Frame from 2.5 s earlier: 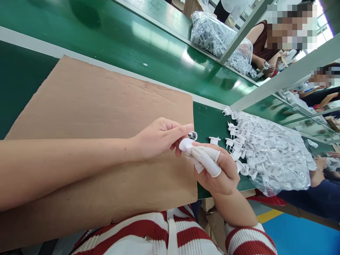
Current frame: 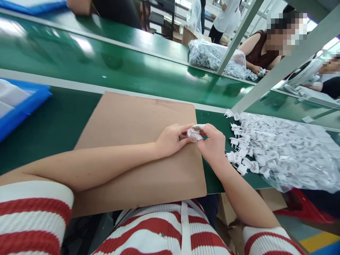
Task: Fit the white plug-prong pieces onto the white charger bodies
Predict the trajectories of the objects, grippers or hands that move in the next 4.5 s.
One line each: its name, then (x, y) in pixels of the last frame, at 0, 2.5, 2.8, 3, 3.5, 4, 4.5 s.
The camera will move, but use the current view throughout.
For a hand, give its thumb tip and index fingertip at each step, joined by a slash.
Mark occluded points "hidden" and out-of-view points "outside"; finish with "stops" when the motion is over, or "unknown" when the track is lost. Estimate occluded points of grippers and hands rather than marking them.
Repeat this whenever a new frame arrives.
white charger body: (190, 135) hidden (88, 59) stops
white plug-prong piece: (192, 132) hidden (82, 48) stops
white plug-prong piece: hidden (225, 117) (206, 132) (186, 147) (181, 154) stops
left hand: (194, 139)/(194, 133) (145, 75)/(133, 60) (150, 75)/(148, 63) (160, 79)/(163, 73) (167, 90)/(166, 93) (164, 95)/(165, 96) (164, 95)/(165, 95)
right hand: (199, 136)/(194, 131) (227, 121)/(225, 120) unknown

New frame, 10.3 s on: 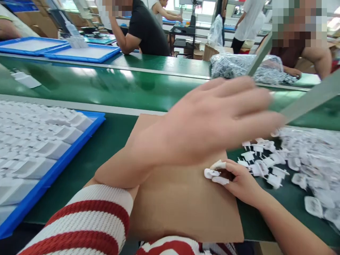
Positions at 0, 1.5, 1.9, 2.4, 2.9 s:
white plug-prong piece: hidden (243, 167) (213, 165) (199, 165) (197, 159)
white charger body: hidden (220, 165) (213, 164) (203, 164) (205, 162)

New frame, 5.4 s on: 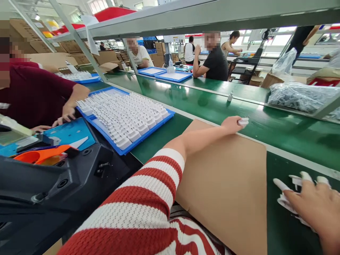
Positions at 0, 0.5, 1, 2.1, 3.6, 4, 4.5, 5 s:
white plug-prong piece: (246, 121) (246, 117) (246, 110) (246, 110) (246, 110) (246, 110) hidden hidden
white charger body: (242, 123) (242, 119) (243, 114) (243, 114) (243, 114) (243, 114) hidden hidden
white plug-prong piece: hidden (298, 182) (287, 172) (272, 177) (270, 170) (265, 164) (250, 163) (250, 164)
white charger body: hidden hidden hidden (334, 153) (254, 166) (256, 169) (247, 166) (246, 166)
left hand: (243, 127)/(243, 124) (239, 128)/(238, 115) (263, 160)/(265, 158) (267, 156)/(262, 151) (256, 182)/(248, 166) (256, 181)/(249, 174) (256, 180)/(248, 174) (255, 179)/(245, 174)

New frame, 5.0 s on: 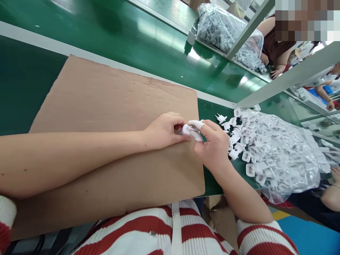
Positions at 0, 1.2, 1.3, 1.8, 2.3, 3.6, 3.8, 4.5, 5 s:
white plug-prong piece: (186, 129) (187, 129) (189, 129) (193, 129) (193, 129) (205, 60) (205, 60) (205, 60) hidden
white charger body: (183, 132) (183, 131) (187, 132) (211, 138) (211, 138) (204, 70) (204, 70) (204, 70) hidden
white plug-prong piece: hidden hidden hidden hidden hidden hidden (214, 86) (209, 115) (205, 114)
left hand: (192, 137)/(183, 134) (191, 137)/(182, 134) (192, 137)/(181, 135) (187, 127)/(188, 130) (183, 133)/(184, 128) (217, 91)/(214, 91) (215, 87)/(211, 86) (210, 125)/(203, 119) (209, 114)/(198, 108)
right hand: (197, 132)/(190, 125) (197, 131)/(190, 126) (196, 131)/(189, 128) (190, 129)/(186, 126) (190, 131)/(186, 123) (208, 121)/(208, 115) (211, 118)/(214, 110) (206, 117)/(209, 105) (203, 118)/(206, 120)

